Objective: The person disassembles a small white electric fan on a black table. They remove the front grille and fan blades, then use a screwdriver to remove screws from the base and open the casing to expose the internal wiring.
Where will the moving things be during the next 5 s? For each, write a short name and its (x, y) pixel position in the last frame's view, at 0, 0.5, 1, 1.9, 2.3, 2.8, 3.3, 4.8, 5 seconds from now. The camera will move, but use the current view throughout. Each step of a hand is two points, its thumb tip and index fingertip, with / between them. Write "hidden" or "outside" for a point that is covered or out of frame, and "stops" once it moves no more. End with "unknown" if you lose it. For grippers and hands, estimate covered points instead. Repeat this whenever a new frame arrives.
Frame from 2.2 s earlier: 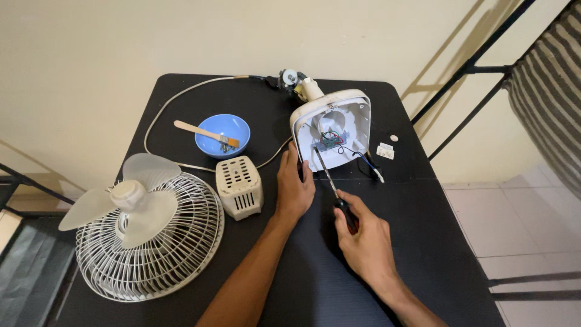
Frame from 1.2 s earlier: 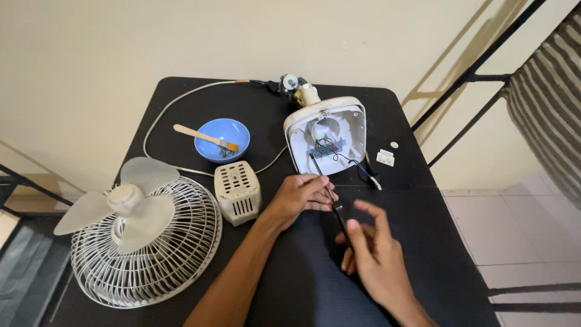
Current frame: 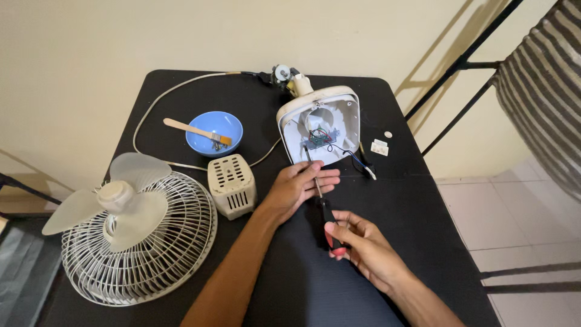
red and black screwdriver: (324, 203) (324, 203) (320, 205) (322, 204) (325, 203) (321, 208) (319, 208) (327, 232) (325, 224)
left hand: (315, 163)/(325, 164) (314, 160)/(328, 160) (309, 164)/(327, 160) (312, 161)/(325, 166) (308, 161)/(328, 163) (309, 161)/(328, 159) (308, 161)/(325, 158) (298, 157)/(315, 155) (294, 149)/(312, 150)
right hand: (330, 222)/(324, 220) (335, 216)/(324, 222) (330, 221)/(313, 227) (323, 227)/(321, 231) (339, 216)/(319, 219) (333, 221)/(316, 223) (334, 220)/(317, 220) (339, 241)/(322, 239) (339, 231)/(320, 233)

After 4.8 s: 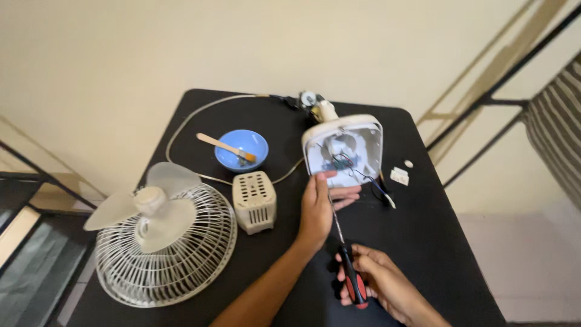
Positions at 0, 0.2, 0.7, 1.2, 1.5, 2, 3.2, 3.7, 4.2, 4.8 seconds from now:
red and black screwdriver: (343, 250) (340, 243) (313, 198) (280, 175) (278, 177) (293, 177) (337, 201) (339, 209) stops
white fan base with neck and motor: (341, 147) (338, 141) stops
small switch board with wires: (341, 163) (341, 163) (341, 163) (341, 163) (341, 163) (341, 163) (345, 156) (340, 161) (344, 168) (348, 175)
left hand: (319, 173)/(336, 172) (317, 166)/(333, 168) (273, 109)/(296, 119) (237, 146)/(236, 135) (234, 144)/(228, 138) (284, 135)/(272, 128) (330, 172)/(332, 158) (329, 171)/(329, 156) (327, 174)/(331, 162) (329, 179)/(337, 160)
right hand: (356, 259)/(338, 257) (356, 250)/(336, 250) (333, 212)/(321, 213) (290, 197)/(286, 198) (289, 201)/(285, 201) (294, 198)/(291, 196) (330, 213)/(329, 200) (351, 192)/(344, 182) (352, 184)/(360, 163) (355, 182)/(357, 164)

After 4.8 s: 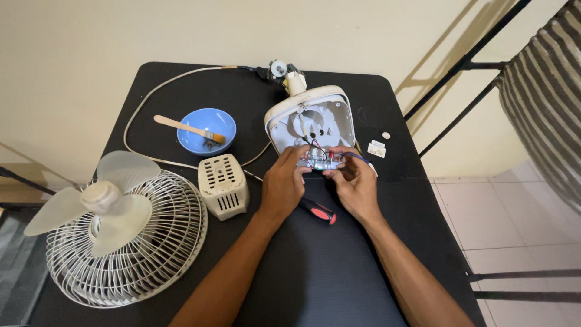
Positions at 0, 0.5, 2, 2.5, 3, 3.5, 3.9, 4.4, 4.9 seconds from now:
small switch board with wires: (320, 161) (317, 160) (316, 159) (318, 161) (319, 161) (321, 160) (319, 169) stops
left hand: (300, 167)/(307, 147) (293, 165)/(305, 145) (294, 164)/(308, 147) (294, 166)/(308, 147) (297, 164)/(309, 144) (305, 158)/(307, 151) (304, 154)/(302, 159) (295, 143)/(268, 127) (285, 137)/(283, 117)
right hand: (328, 169)/(330, 149) (321, 176)/(325, 149) (323, 176)/(322, 153) (322, 173)/(319, 152) (323, 171)/(322, 149) (341, 158)/(328, 152) (338, 166)/(326, 163) (379, 153)/(378, 142) (332, 110)/(332, 99)

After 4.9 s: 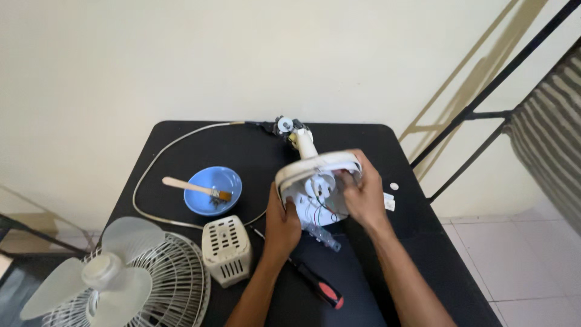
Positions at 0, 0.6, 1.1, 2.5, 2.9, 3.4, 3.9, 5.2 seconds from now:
white fan base with neck and motor: (316, 175) (333, 180) (335, 190) (333, 213) (335, 211) (332, 207) (335, 202) (337, 203)
left hand: (291, 194)/(289, 174) (298, 205)/(305, 184) (294, 216)/(299, 190) (305, 237)/(298, 205) (290, 248)/(309, 203) (300, 217)/(303, 203) (316, 218)/(306, 195) (355, 207)/(345, 181)
right hand: (338, 169)/(337, 159) (357, 183)/(356, 174) (354, 203)/(360, 193) (344, 272)/(345, 241) (347, 269)/(346, 238) (349, 258)/(344, 231) (350, 252)/(345, 224) (339, 251)/(361, 210)

